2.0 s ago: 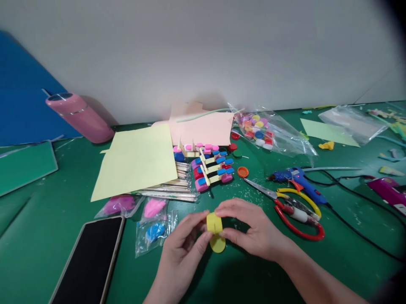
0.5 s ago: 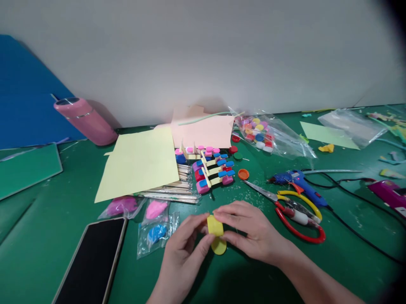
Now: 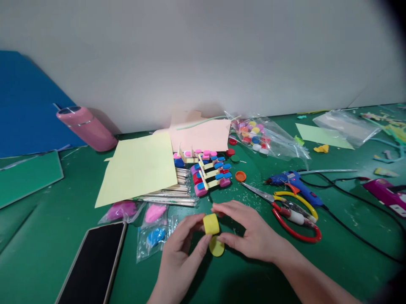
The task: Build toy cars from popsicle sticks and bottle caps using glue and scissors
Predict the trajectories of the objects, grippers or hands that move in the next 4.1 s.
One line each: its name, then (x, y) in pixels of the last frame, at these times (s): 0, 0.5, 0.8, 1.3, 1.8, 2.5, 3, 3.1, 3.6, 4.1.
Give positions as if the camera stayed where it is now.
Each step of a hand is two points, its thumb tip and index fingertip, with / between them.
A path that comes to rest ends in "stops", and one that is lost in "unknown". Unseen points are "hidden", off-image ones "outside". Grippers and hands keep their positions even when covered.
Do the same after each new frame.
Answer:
joined pair of yellow bottle caps: (211, 224) (215, 227) (217, 227) (224, 210) (215, 213) (219, 212) stops
left hand: (208, 237)/(207, 218) (209, 238)/(212, 220) (210, 236)/(212, 219) (203, 231)/(203, 217) (216, 241)/(217, 226) (209, 234)/(208, 220) stops
right hand: (220, 240)/(211, 209) (219, 238)/(210, 216) (219, 238)/(210, 217) (226, 214)/(220, 196) (213, 221)/(211, 204) (225, 211)/(217, 205) (228, 208)/(221, 195) (229, 208)/(221, 192) (255, 186)/(250, 176) (271, 179)/(266, 177)

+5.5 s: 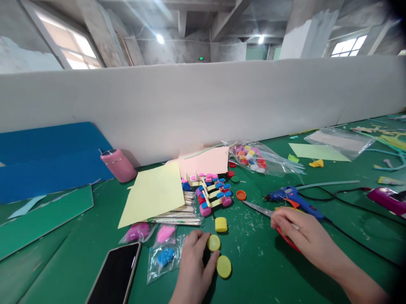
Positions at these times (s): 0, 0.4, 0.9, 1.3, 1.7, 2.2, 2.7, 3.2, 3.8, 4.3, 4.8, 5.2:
yellow bottle cap: (214, 243) (210, 239) (206, 243) (208, 245) (212, 247) (221, 261) (217, 267) (208, 244) (205, 241) stops
blue hot glue gun: (290, 195) (290, 195) (290, 195) (290, 195) (290, 195) (290, 195) (290, 195) (290, 195) (292, 196) (291, 196) (299, 194) (300, 193)
left hand: (215, 249)/(214, 235) (213, 246)/(211, 237) (209, 249)/(205, 240) (210, 249)/(209, 243) (209, 251)/(216, 248) (222, 263)/(227, 254) (213, 259)/(221, 254) (211, 243)/(209, 238) (208, 243)/(205, 235) (206, 241)/(203, 232) (206, 242)/(203, 236) (208, 242)/(205, 236)
right hand: (274, 221)/(277, 233) (326, 237)/(341, 257) unknown

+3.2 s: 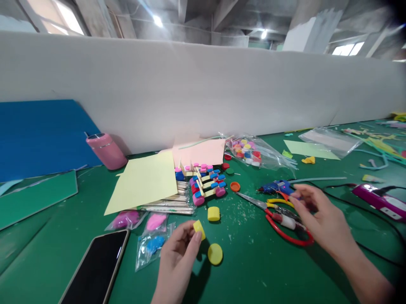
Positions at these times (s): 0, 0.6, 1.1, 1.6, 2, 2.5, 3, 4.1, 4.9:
blue hot glue gun: (282, 188) (283, 189) (283, 188) (291, 186) (294, 183) (254, 194) (256, 208) (253, 212) (253, 212)
left hand: (202, 230)/(201, 225) (199, 230)/(196, 222) (197, 228)/(194, 220) (197, 229)/(194, 224) (199, 229)/(196, 224) (200, 229)/(197, 223) (202, 230)/(200, 221) stops
right hand: (293, 200)/(294, 192) (298, 202)/(298, 197) (294, 201)/(294, 198) (306, 194)/(301, 195) (300, 207)/(296, 206) (261, 213)/(258, 213) (260, 228)/(263, 231) (257, 230)/(265, 239) (256, 230)/(260, 237)

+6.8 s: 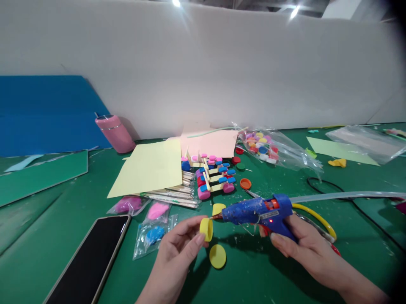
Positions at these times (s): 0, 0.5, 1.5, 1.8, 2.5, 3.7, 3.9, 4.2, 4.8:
left hand: (206, 232)/(208, 219) (207, 233)/(208, 220) (205, 230)/(207, 219) (206, 231)/(208, 220) (202, 229)/(206, 219) (197, 229)/(203, 219) stops

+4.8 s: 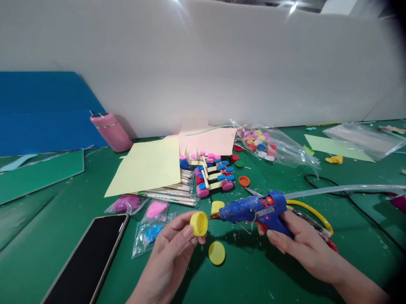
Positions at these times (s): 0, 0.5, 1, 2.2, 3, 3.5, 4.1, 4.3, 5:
blue hot glue gun: (260, 209) (260, 210) (259, 212) (259, 217) (259, 218) (259, 218) (260, 217) (260, 216) (261, 212)
right hand: (268, 231)/(263, 230) (268, 232)/(263, 232) (268, 235)/(262, 233) (268, 240)/(262, 239) (266, 241)/(262, 241) (266, 241)/(258, 236) (267, 239)/(261, 238) (268, 239)/(261, 238) (267, 236)/(260, 235)

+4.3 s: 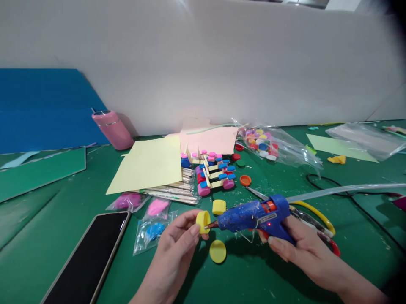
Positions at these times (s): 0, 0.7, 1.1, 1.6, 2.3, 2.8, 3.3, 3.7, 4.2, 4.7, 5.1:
blue hot glue gun: (261, 215) (263, 211) (262, 215) (260, 216) (260, 216) (260, 215) (261, 212) (261, 210) (263, 207) (265, 207) (263, 210)
right hand: (270, 238)/(262, 237) (269, 235)/(262, 234) (269, 239)/(262, 235) (269, 239)/(261, 235) (267, 238)/(262, 238) (267, 237)/(261, 235) (267, 234)/(261, 230) (268, 231)/(262, 228) (269, 230)/(262, 226) (271, 230)/(263, 227) (270, 232)/(262, 230)

